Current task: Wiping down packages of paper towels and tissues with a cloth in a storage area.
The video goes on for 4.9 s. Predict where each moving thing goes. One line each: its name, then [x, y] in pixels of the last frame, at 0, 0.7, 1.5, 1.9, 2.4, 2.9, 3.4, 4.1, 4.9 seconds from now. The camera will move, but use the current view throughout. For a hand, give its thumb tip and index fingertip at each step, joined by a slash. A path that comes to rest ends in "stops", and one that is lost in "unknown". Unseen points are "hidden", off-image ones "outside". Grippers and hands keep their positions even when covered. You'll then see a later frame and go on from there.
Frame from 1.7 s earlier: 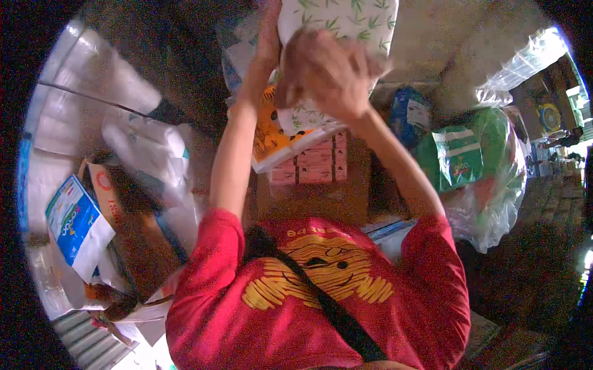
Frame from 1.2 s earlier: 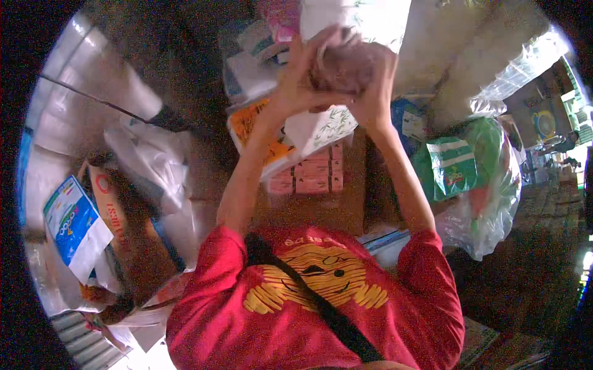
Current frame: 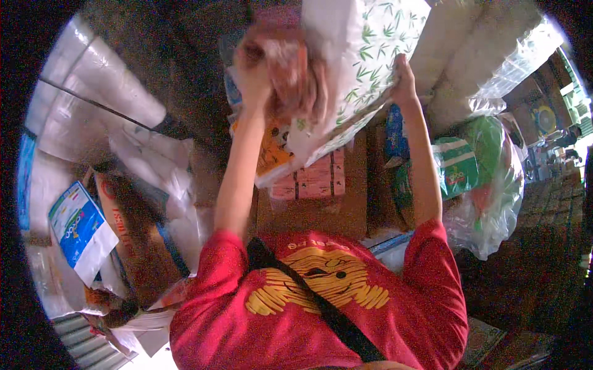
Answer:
pinkish-brown cloth: [289, 74] [391, 16] [336, 31] [296, 99] [313, 89] [316, 90] [352, 92] [259, 119] [272, 120]
white bamboo-print tissue pack: [352, 74] [368, 80] [377, 83] [383, 78] [383, 98] [373, 115] [370, 118] [318, 104] [325, 110]
left hand: [278, 48]/[270, 33] [386, 11]/outside [315, 42]/[307, 28] [303, 105]/[291, 85] [324, 102]/[320, 84] [349, 98]/[349, 85] [382, 113]/[386, 95] [271, 125]/[272, 106] [287, 129]/[288, 111]
right hand: [398, 54]/[382, 51] [412, 70]/[396, 63] [402, 86]/[405, 77] [418, 82]/[415, 75] [422, 105]/[410, 95] [400, 128]/[387, 123] [399, 144]/[391, 137] [332, 127]/[323, 123] [378, 162]/[388, 156]

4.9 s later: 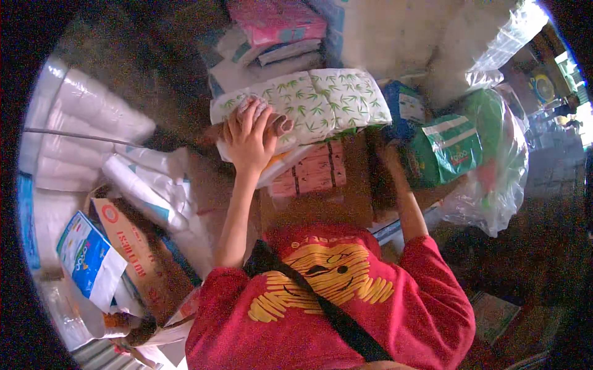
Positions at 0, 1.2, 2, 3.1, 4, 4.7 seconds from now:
pinkish-brown cloth: [254, 122] [245, 120] [292, 98] [326, 117] [296, 78] [289, 113]
white bamboo-print tissue pack: [301, 109] [231, 135] stops
blue and white Koroo tissue pack: [404, 109] [374, 87] [286, 90] [324, 98] [324, 113] [322, 106]
left hand: [272, 128]/[269, 110] [252, 123]/[245, 109] [312, 98]/[308, 74] [350, 128]/[355, 103] [321, 85]/[317, 65] [304, 141]/[302, 112]
right hand: [375, 141]/[384, 134] [472, 54]/[456, 37] [359, 88]/[355, 105] [368, 130]/[356, 119] [356, 124]/[349, 120] [344, 131]/[344, 120]

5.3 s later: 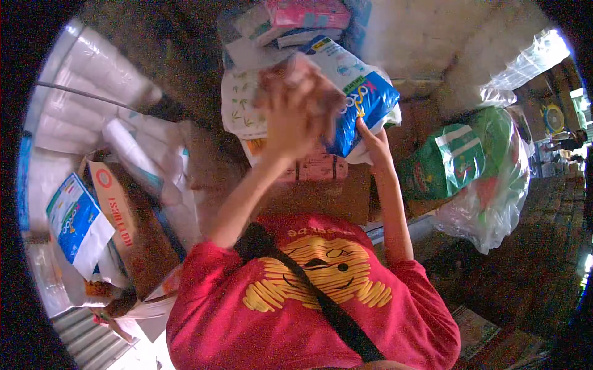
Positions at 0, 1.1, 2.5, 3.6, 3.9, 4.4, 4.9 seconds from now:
pinkish-brown cloth: [300, 91] [321, 50] [294, 62] [324, 80] [371, 80] [385, 124] [383, 114]
blue and white Koroo tissue pack: [338, 94] [327, 101] [321, 99] [374, 82] [418, 74] [429, 76] [428, 73]
left hand: [316, 108]/[318, 81] [329, 54]/[331, 43] [296, 65]/[307, 52] [319, 110]/[341, 41] [362, 122]/[379, 34] [362, 159]/[410, 121] [366, 141]/[402, 89]
right hand: [358, 122]/[357, 113] [346, 124]/[347, 117] [351, 119]/[351, 113] [421, 104]/[396, 86] [429, 99]/[402, 77] [425, 101]/[406, 79] [440, 102]/[416, 81]

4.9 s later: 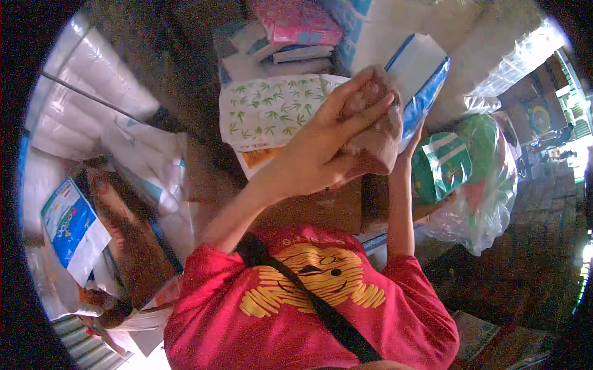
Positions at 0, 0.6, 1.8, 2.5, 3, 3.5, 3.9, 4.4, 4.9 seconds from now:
pinkish-brown cloth: [373, 122] [323, 101] [324, 89] [259, 119] [296, 115] [364, 73] [316, 172] [326, 127] [334, 118]
blue and white Koroo tissue pack: [414, 85] [381, 95] [349, 96] [313, 88] [339, 85] [334, 113] [355, 120] [358, 124] [358, 127]
left hand: [359, 148]/[390, 99] [313, 111]/[324, 72] [305, 101]/[340, 77] [243, 120]/[284, 99] [284, 125]/[326, 85] [348, 77]/[379, 48] [318, 192]/[324, 176] [337, 135]/[346, 98] [341, 123]/[354, 91]
right hand: [426, 112]/[403, 94] [427, 102]/[407, 93] [366, 70]/[356, 74] [330, 67]/[326, 76] [356, 77]/[360, 66] [376, 86]/[375, 76] [394, 117]/[392, 102] [390, 120]/[393, 108] [385, 133]/[389, 122]

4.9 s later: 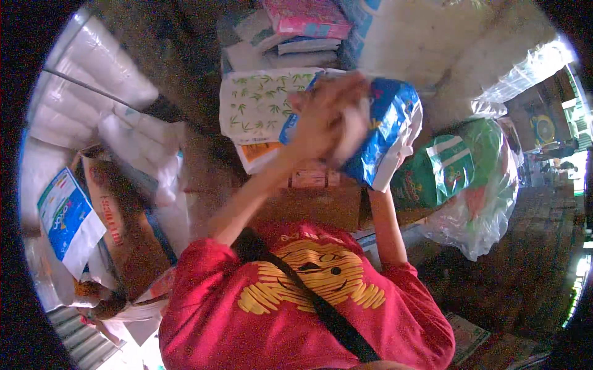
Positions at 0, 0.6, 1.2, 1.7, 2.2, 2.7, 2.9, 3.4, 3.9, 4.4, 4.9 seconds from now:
pinkish-brown cloth: [341, 116] [356, 92] [342, 133] [283, 88] [261, 54] [299, 24] [345, 31] [396, 119] [371, 74] [347, 97] [394, 127]
blue and white Koroo tissue pack: [363, 126] [362, 126] [361, 105] [350, 81] [319, 93] [344, 78] [350, 78] [347, 61] [346, 69] [366, 83] [355, 96]
left hand: [347, 121]/[363, 89] [361, 95]/[373, 78] [354, 173]/[367, 130] [311, 118]/[298, 77] [265, 47]/[260, 54] [296, 35]/[290, 2] [350, 46]/[351, 30] [393, 131]/[406, 100] [385, 96]/[390, 64] [363, 111]/[369, 80] [403, 136]/[417, 106]
right hand: [391, 134]/[396, 122] [398, 130]/[397, 120] [395, 106]/[390, 97] [409, 110]/[421, 91] [361, 77]/[359, 66] [407, 62]/[392, 56] [408, 69]/[392, 61] [407, 90]/[393, 86] [414, 92]/[399, 80] [420, 105]/[401, 89] [404, 125]/[393, 118]

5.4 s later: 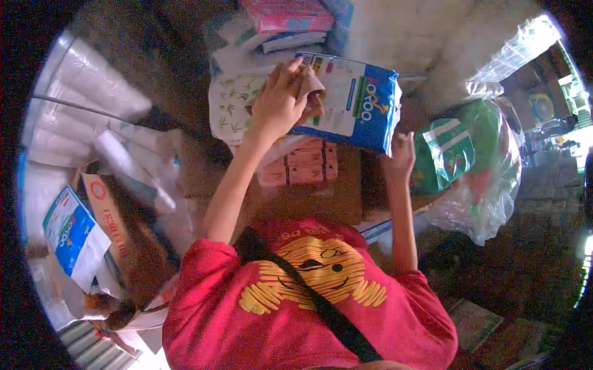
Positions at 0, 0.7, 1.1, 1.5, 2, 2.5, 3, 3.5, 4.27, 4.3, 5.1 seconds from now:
pinkish-brown cloth: [301, 92] [280, 64] [330, 99] [322, 72] [313, 81] [323, 81] [356, 81] [354, 90] [332, 96] [318, 86] [287, 55]
blue and white Koroo tissue pack: [343, 102] [333, 124] [372, 92] [359, 99] [342, 98] [342, 101] [329, 99] [328, 99] [331, 102] [334, 104] [329, 107]
left hand: [305, 94]/[307, 69] [281, 57]/[278, 46] [329, 121]/[331, 77] [324, 80]/[323, 47] [335, 97]/[338, 69] [339, 96]/[344, 61] [366, 106]/[384, 78] [363, 127]/[380, 93] [345, 113]/[339, 75] [338, 102]/[329, 66] [301, 54]/[300, 36]
right hand: [409, 137]/[393, 129] [381, 133]/[375, 129] [407, 118]/[387, 102] [404, 126]/[395, 114] [362, 128]/[366, 109] [346, 144]/[369, 108] [341, 148]/[367, 107] [345, 152]/[370, 116] [335, 151]/[361, 111] [332, 157]/[360, 114] [327, 156]/[356, 116]

